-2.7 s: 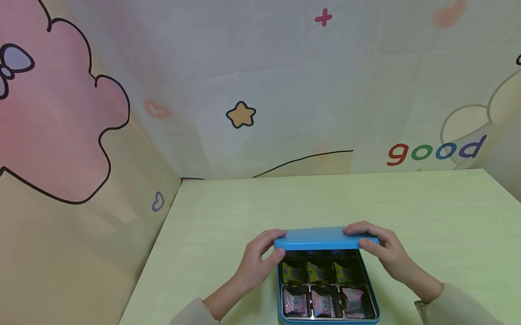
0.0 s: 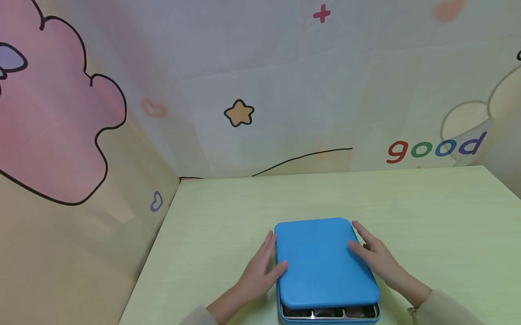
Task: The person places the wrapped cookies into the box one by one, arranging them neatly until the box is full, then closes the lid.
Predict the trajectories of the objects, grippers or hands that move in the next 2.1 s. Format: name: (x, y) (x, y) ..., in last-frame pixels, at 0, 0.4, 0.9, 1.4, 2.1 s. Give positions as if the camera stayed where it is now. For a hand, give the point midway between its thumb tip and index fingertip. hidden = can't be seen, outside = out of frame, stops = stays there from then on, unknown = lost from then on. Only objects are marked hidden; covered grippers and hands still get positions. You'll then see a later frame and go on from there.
blue square tin lid: (324, 262) (324, 263) (325, 268) (325, 272) (326, 274)

